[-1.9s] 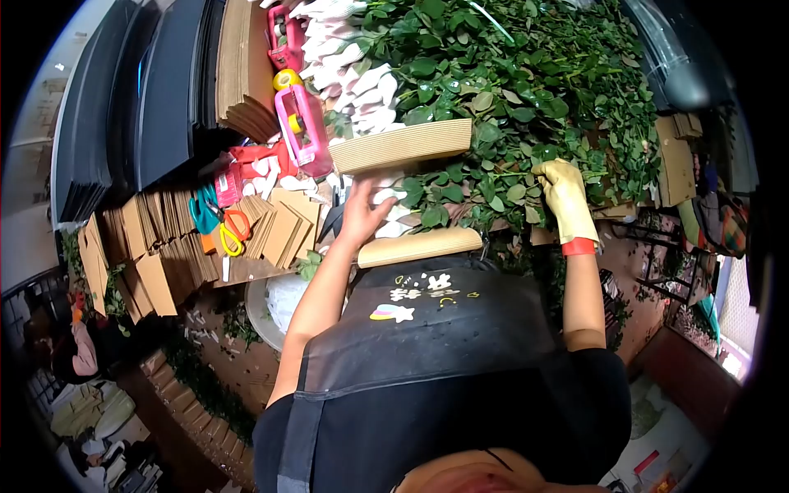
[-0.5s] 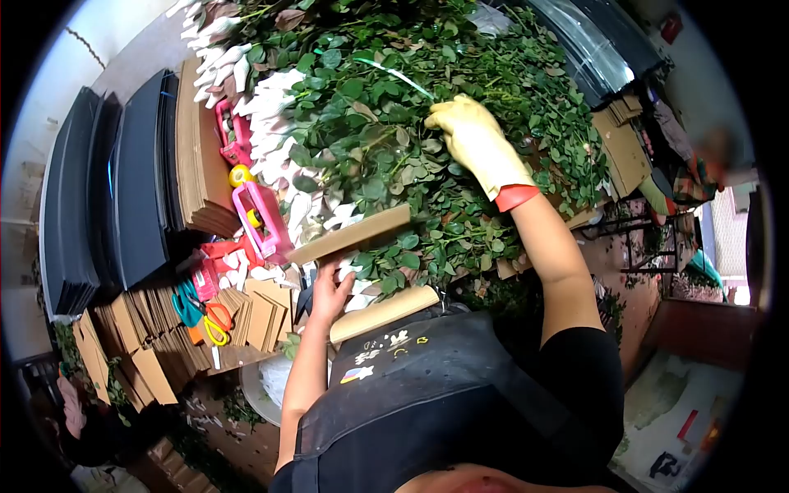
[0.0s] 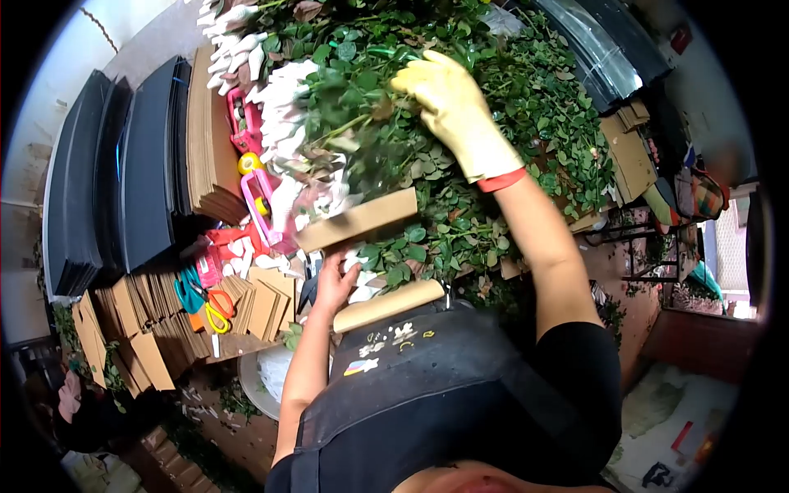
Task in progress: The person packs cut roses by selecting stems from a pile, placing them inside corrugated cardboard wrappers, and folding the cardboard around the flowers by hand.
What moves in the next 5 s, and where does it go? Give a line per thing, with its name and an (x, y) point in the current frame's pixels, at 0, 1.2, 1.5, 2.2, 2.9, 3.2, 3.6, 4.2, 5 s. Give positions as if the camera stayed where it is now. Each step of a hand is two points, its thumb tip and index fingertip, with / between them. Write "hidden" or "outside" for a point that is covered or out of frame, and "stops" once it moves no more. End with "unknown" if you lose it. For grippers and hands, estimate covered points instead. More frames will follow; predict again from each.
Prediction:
leafy pink rose stem: (367, 123) (381, 231) (384, 230) (378, 234) hidden hidden hidden hidden hidden
white mesh bud sleeve: (285, 201) (353, 239) (350, 247) (336, 257) hidden hidden hidden hidden hidden
white mesh bud sleeve: hidden (357, 278) (357, 278) (357, 278) (357, 278) (357, 278) (357, 278) (312, 319) (345, 326)
left hand: (359, 267)/(349, 248) (359, 265)/(341, 249) (346, 250)/(340, 258) (340, 251)/(334, 259) (347, 264)/(344, 276) (332, 267)/(338, 279) (346, 285)/(336, 293) (308, 301)/(307, 310) (346, 294)/(347, 300)
right hand: (420, 99)/(395, 86) (366, 245)/(383, 235) (368, 246)/(380, 236) (364, 246)/(372, 232) (376, 257)/(378, 235) (379, 250)/(379, 238) (384, 275)/(381, 242) (379, 270)/(376, 240) (380, 286)/(379, 284)

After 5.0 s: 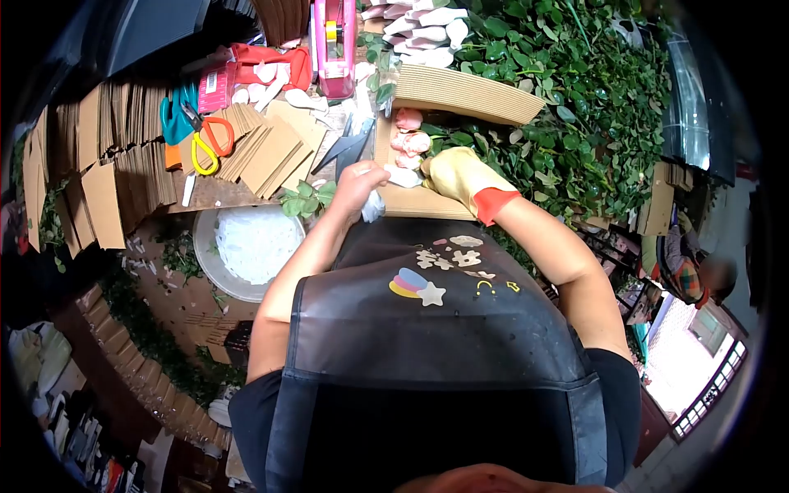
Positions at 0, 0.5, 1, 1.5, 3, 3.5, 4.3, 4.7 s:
white mesh bud sleeve: (371, 207) (219, 283) hidden hidden hidden hidden hidden hidden
white mesh bud sleeve: (401, 176) (223, 271) hidden hidden hidden hidden hidden hidden
left hand: (387, 171)/(385, 179) (275, 254)/(258, 253) (402, 180)/(382, 130) (405, 182)/(389, 126) (412, 151)/(397, 124) (407, 153)/(397, 127) (412, 151)/(390, 121) (410, 153)/(397, 117)
right hand: (434, 179)/(428, 175) (430, 179)/(430, 178) (429, 165)/(438, 160) (418, 167)/(427, 163) (425, 143)/(428, 137) (421, 165)/(434, 156) (434, 138)/(436, 127) (419, 135)/(425, 137)

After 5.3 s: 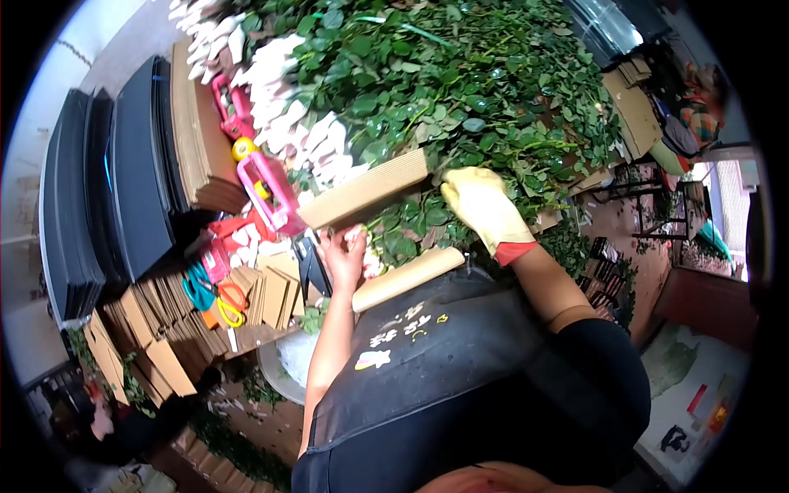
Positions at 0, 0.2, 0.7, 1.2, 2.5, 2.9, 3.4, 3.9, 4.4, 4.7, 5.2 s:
leafy pink rose stem: hidden hidden hidden hidden (413, 131) (413, 131) (535, 146) (605, 258) (567, 290) (555, 284) (406, 202)
white mesh bud sleeve: hidden hidden hidden hidden (351, 171) (351, 171) (477, 257) (546, 453) (506, 461) (505, 461) (485, 442)
right hand: (450, 187)/(456, 187) (469, 203)/(468, 194) (443, 93)/(436, 87) (450, 73)/(445, 68) (523, 89)/(510, 64) (433, 145)/(422, 126) (548, 133)/(534, 100) (598, 224)/(583, 161) (550, 245)/(540, 220) (538, 239)/(519, 218) (433, 194)/(428, 194)

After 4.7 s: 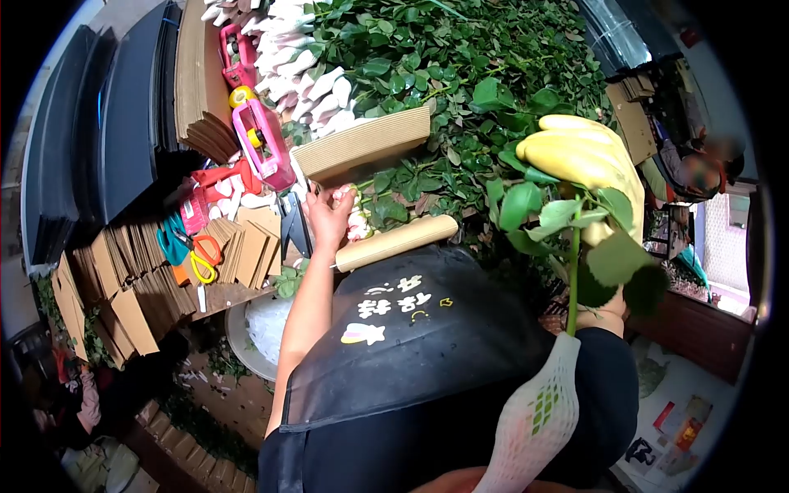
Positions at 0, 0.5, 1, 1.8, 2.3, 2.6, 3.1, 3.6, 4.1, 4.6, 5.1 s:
leafy pink rose stem: (576, 222) (402, 165) (372, 178) (358, 179) (352, 182) (346, 186) (346, 186) hidden hidden hidden hidden
white mesh bud sleeve: (536, 417) (506, 398) (506, 398) (506, 398) (506, 398) (506, 398) (506, 398) (506, 398) (506, 398) (506, 398) (331, 193)
large corrugated cardboard sheet: hidden hidden hidden hidden hidden (189, 92) (197, 121) (293, 156) (362, 141) (357, 126) (341, 149)
left hand: (352, 195)/(341, 190) (353, 196)/(339, 188) (354, 194)/(341, 189) (353, 197)/(342, 190) (351, 196)/(310, 177) (273, 180)/(264, 179) (185, 128)/(175, 129) (398, 248)/(380, 225) (341, 215)/(334, 227) (375, 214)/(373, 177) (381, 219)/(371, 190)
right hand: (556, 181)/(542, 151) (430, 159)/(426, 159) (376, 187)/(365, 179) (359, 189)/(346, 181) (356, 194)/(345, 184) (352, 211)/(332, 186) (366, 213)/(351, 187) (374, 168)/(377, 158) (404, 203)/(404, 196) (390, 221)/(383, 218) (338, 173)/(343, 159)

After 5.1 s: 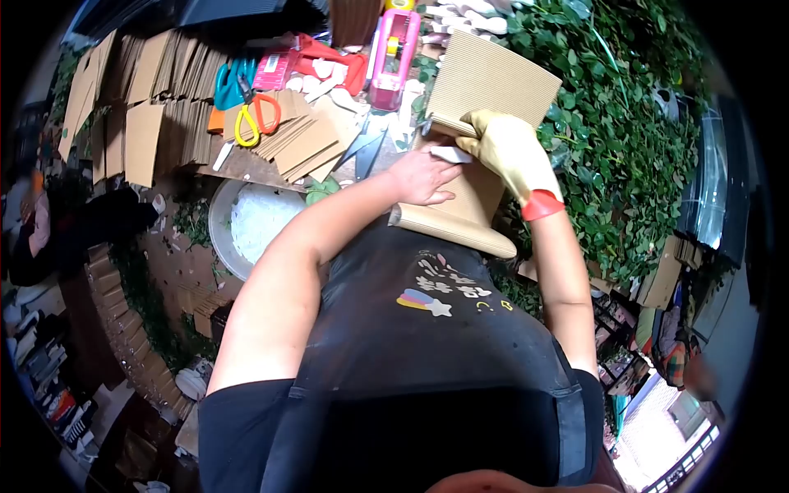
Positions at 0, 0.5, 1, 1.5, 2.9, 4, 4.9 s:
white mesh bud sleeve: (451, 154) (457, 145) (404, 138) (345, 134) hidden hidden hidden
large corrugated cardboard sheet: (478, 123) (502, 98) (499, 109) (498, 129) stops
small flat cardboard piece: (308, 149) (307, 151) (456, 180) (443, 178) (473, 183) stops
left hand: (450, 200)/(457, 168) (451, 192)/(466, 163) (451, 195)/(466, 169) (378, 159)/(372, 141) (439, 187)/(445, 176) (428, 210)/(444, 178) (435, 212)/(445, 196)
right hand: (460, 140)/(470, 131) (330, 149)/(331, 144) (464, 204)/(472, 211) (459, 195)/(461, 203) (628, 160)/(627, 140) (549, 254)/(544, 241) (602, 138)/(600, 135)

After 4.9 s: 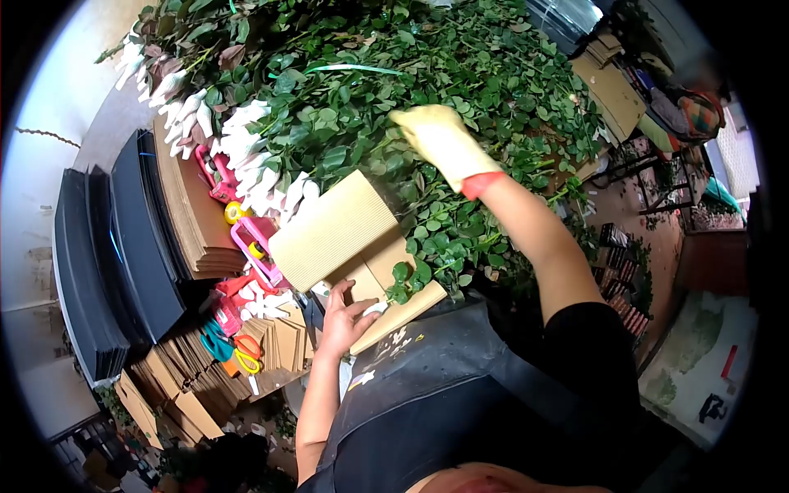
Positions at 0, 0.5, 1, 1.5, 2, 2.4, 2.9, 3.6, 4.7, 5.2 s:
rose stem with white mesh sleeve: (367, 145) (429, 59) (422, 269) (420, 264) (420, 264) hidden hidden hidden hidden hidden
pair of roses with white mesh sleeves: hidden hidden (352, 156) (352, 157) (419, 54) (365, 301) (383, 264) (408, 255) stops
rose stem with white mesh sleeve: hidden hidden hidden hidden hidden (324, 168) (324, 168) (324, 168) (401, 244) (352, 278)
left hand: (378, 317)/(373, 301) (377, 318)/(374, 301) (376, 317)/(354, 281) (375, 316)/(365, 290) (367, 307)/(363, 296) (362, 307)/(358, 291) (368, 300)/(335, 279) (357, 292)/(356, 279) (354, 275)/(342, 272) (356, 279)/(350, 274)
right hand: (407, 128)/(407, 126) (485, 81)/(475, 70) (456, 253)/(448, 250) (381, 151)/(379, 148) (433, 87)/(414, 75) (405, 257)/(401, 255) (422, 239)/(413, 239) (432, 234)/(431, 234) (450, 194)/(434, 183) (363, 288)/(361, 270)

